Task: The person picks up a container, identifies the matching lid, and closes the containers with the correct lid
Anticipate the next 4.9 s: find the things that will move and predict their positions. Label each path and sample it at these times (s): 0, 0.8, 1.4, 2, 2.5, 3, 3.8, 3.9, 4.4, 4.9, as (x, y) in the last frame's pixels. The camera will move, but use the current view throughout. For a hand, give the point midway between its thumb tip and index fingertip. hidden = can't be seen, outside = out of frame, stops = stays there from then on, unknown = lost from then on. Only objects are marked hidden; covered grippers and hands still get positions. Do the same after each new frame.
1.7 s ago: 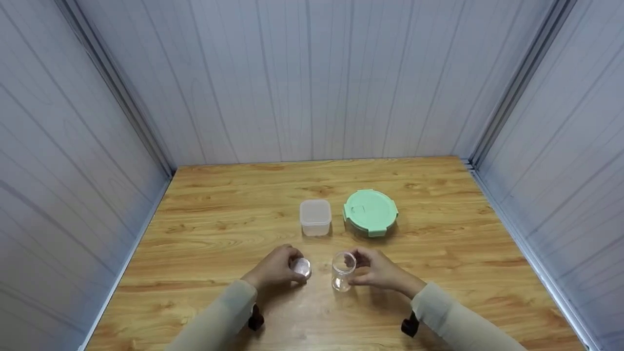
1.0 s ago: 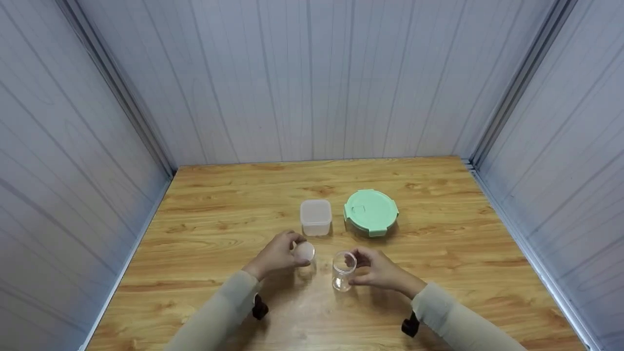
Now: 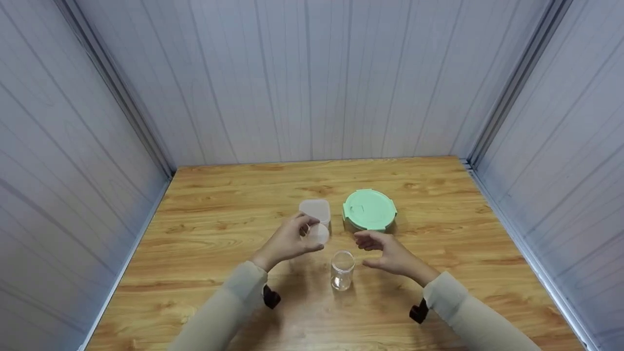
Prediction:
small round translucent lid: (318, 234) (338, 241) (342, 250) (343, 257) stops
left hand: (319, 234) (336, 241) (340, 248) (340, 255) (339, 267) (343, 271) stops
right hand: (354, 247) (350, 241) (344, 250) (345, 256) (345, 258) (344, 258) (337, 260) stops

